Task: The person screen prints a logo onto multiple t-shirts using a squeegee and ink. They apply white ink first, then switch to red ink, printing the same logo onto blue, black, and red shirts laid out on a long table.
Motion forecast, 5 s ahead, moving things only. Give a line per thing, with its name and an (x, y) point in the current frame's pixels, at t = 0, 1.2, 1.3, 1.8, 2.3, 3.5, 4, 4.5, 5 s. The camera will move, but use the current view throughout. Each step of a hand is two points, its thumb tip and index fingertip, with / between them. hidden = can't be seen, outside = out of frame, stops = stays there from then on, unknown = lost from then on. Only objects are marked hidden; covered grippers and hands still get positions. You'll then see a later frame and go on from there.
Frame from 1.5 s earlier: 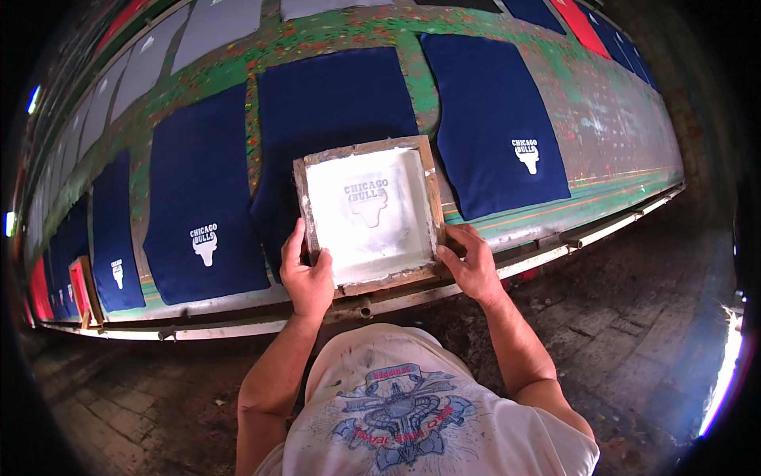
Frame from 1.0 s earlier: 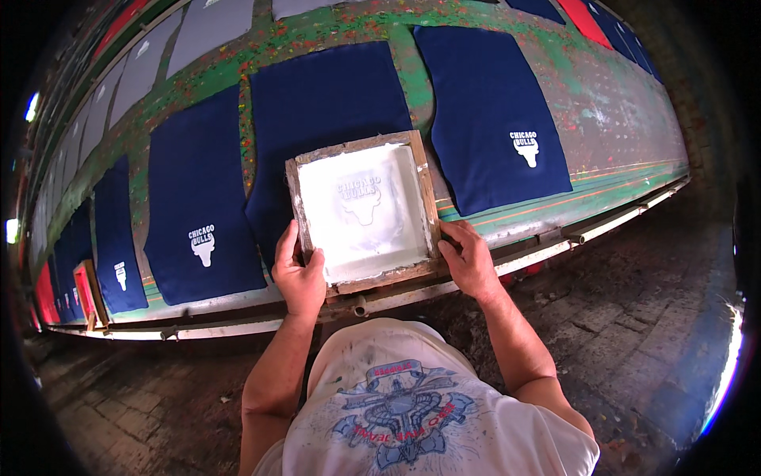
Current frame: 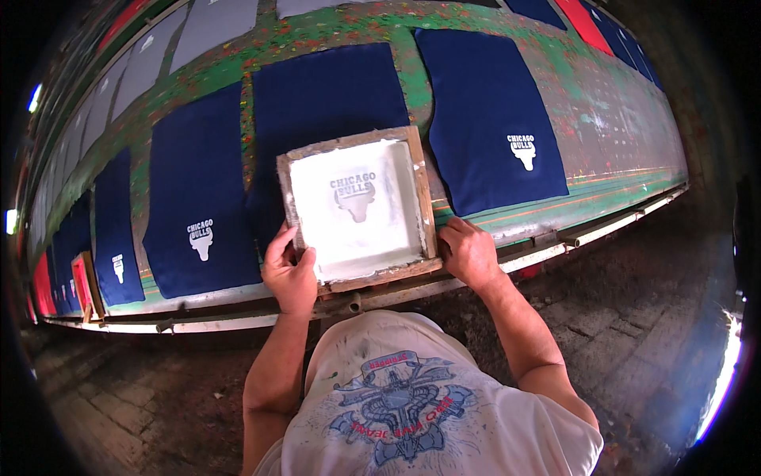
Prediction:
wooden printing screen with white ink: (358, 208) (224, 210) (221, 212) (220, 229) (325, 202) (361, 210) (361, 211) (219, 198) (218, 223)
left hand: (311, 248)/(293, 227) (198, 281)/(174, 269) (196, 285)/(172, 272) (196, 303)/(170, 289) (282, 253)/(261, 235) (316, 248)/(293, 219) (318, 249)/(293, 220) (188, 270)/(162, 255) (195, 295)/(169, 278)
right hand: (442, 242)/(443, 238) (355, 239)/(338, 214) (331, 249)/(306, 223) (365, 191)/(361, 142) (417, 249)/(414, 209) (435, 259)/(437, 223) (447, 251)/(445, 224) (350, 181)/(333, 147) (382, 266)/(355, 231)

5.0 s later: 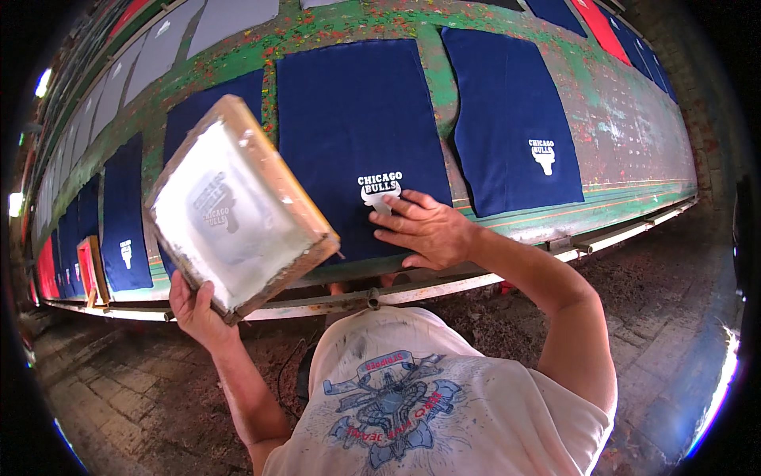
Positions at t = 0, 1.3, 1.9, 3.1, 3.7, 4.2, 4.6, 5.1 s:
wooden printing screen with white ink: (234, 212) (384, 210) stops
navy fabric panel with Bulls logo: (360, 145) (360, 145) (360, 145) (352, 125) (351, 127) (351, 128) (351, 128) (356, 109)
left hand: (207, 285)/(181, 267) (333, 250)/(323, 233) (333, 248)/(323, 231) (340, 253)/(317, 219) (337, 255)/(316, 221) (334, 256)/(312, 222) (335, 257)/(314, 223) (333, 251)/(311, 218)
right hand: (400, 263)/(376, 226) (454, 265)/(458, 230) (464, 252)/(467, 219) (345, 55)/(346, 41) (347, 62)/(346, 46) (350, 69)/(348, 54) (350, 70)/(350, 55) (365, 56)/(361, 29)

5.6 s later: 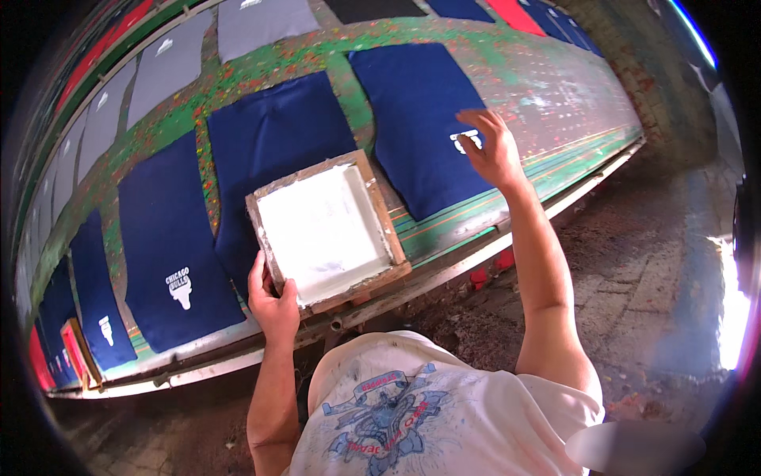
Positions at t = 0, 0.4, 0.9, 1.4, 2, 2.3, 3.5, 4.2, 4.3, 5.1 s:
navy fabric panel with Bulls logo: (422, 125) (422, 125) (431, 128) (432, 115) (441, 89) (499, 79) (471, 103) (472, 129) stops
left hand: (290, 280)/(261, 252) (284, 273)/(259, 248) (309, 262)/(293, 237) (445, 211)/(431, 191) (402, 150)/(412, 132) (438, 111)/(471, 68) (419, 164)/(419, 161) (430, 213)/(415, 188) (430, 218)/(416, 194) (424, 228)/(417, 200)
right hand: (461, 136)/(461, 116) (515, 193)/(517, 179) (504, 179)/(511, 181) (503, 133)/(505, 143) (533, 88)/(534, 76) (594, 77)/(593, 62) (533, 136)/(527, 125) (529, 173)/(522, 162) (527, 174)/(520, 166) (529, 184)/(523, 181)

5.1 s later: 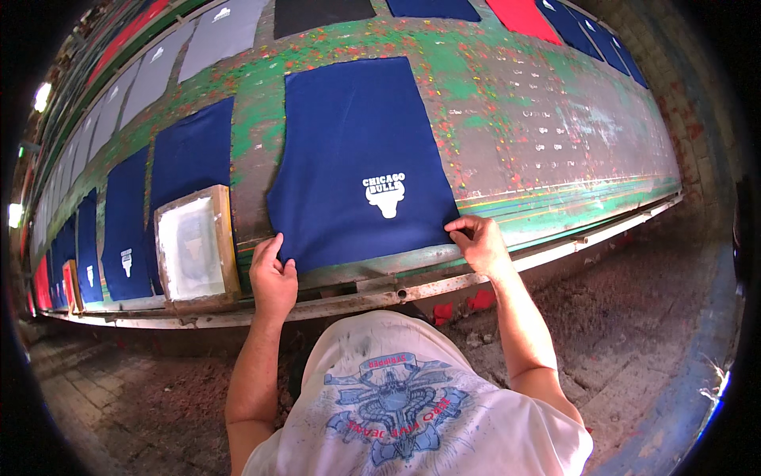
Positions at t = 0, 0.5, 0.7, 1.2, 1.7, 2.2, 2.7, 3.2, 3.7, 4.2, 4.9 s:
wooden printing screen with white ink: (196, 248) (196, 248) (204, 249) (215, 246) (187, 224) (316, 200) (386, 208) (386, 208) (387, 208) (455, 126) (519, 129)
navy fabric panel with Bulls logo: (359, 164) (355, 120) (355, 120) (355, 120) (355, 120) (355, 120) (355, 120) (355, 120) (355, 120) (355, 120) (361, 156)
left hand: (290, 263)/(282, 234) (228, 266)/(218, 252) (169, 267)/(161, 260) (184, 268)/(174, 255) (154, 266)/(144, 254) (269, 234)/(255, 211) (338, 238)/(334, 231) (338, 239)/(332, 234) (339, 239)/(334, 234) (378, 183)/(372, 158) (349, 239)/(350, 232)
right hand: (451, 236)/(447, 229) (433, 201)/(436, 187) (295, 197)/(292, 176) (182, 180)/(212, 177) (215, 155)/(219, 157) (391, 234)/(390, 210) (452, 242)/(451, 223) (453, 243)/(451, 223) (457, 245)/(452, 222) (519, 183)/(502, 175) (446, 241)/(449, 221)

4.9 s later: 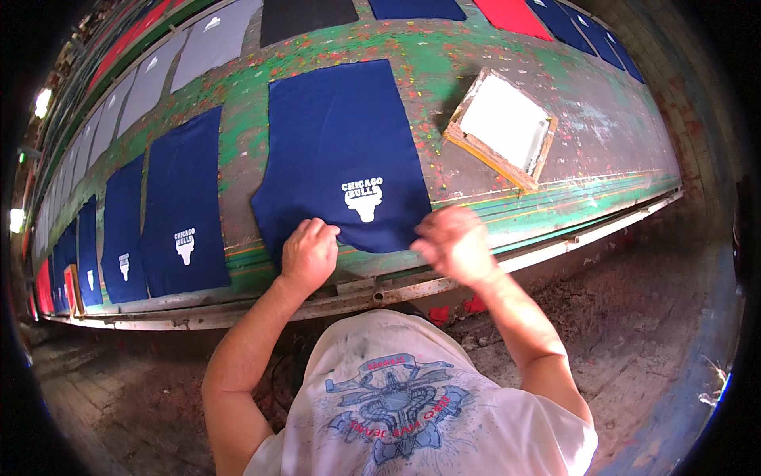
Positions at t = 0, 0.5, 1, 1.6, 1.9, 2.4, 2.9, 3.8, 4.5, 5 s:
wooden printing screen with white ink: (502, 126) (502, 126) (502, 126) (501, 123) (502, 125) (477, 125) (360, 206) (367, 210) stops
navy fabric panel with Bulls logo: (341, 161) (339, 160) (340, 162) (342, 163) (342, 162) (336, 128) (336, 128) (336, 128) (336, 141) (337, 145)
left hand: (332, 242)/(332, 235) (328, 256)/(334, 244) (329, 261)/(334, 249) (376, 240)/(366, 195) (397, 246)/(393, 201) (354, 219)/(341, 187) (318, 246)/(301, 215) (326, 251)/(306, 218) (327, 258)/(305, 225) (329, 261)/(306, 229)
right hand: (427, 243)/(430, 223) (403, 243)/(400, 233) (405, 247)/(401, 236) (514, 173)/(532, 152) (531, 158)/(548, 148) (521, 166)/(540, 144) (423, 224)/(437, 184) (432, 218)/(438, 187) (352, 85)/(350, 72) (344, 77)/(344, 72)

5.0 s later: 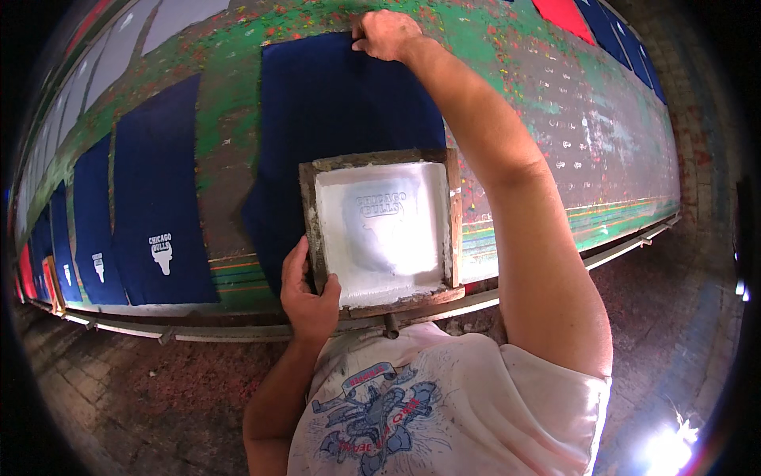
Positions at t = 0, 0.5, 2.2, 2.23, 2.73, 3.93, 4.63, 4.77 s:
wooden printing screen with white ink: (380, 232) (380, 231) (381, 237) (381, 237) (385, 234) (551, 101) (281, 290) (281, 290)
navy fabric panel with Bulls logo: (345, 129) (345, 129) (344, 132) (344, 132) (348, 144) stops
left hand: (331, 275)/(305, 238) (329, 274)/(305, 235) (327, 276)/(304, 238) (327, 276)/(304, 239) (326, 272)/(310, 240) (172, 280)/(156, 258) (83, 348)/(78, 346) (80, 355)/(76, 354)
right hand: (360, 44)/(360, 36) (359, 48)/(357, 33) (360, 54)/(363, 39) (359, 56)/(362, 40) (477, 151)/(480, 130) (573, 129)/(578, 135) (194, 156)/(180, 127) (162, 172)/(145, 147)

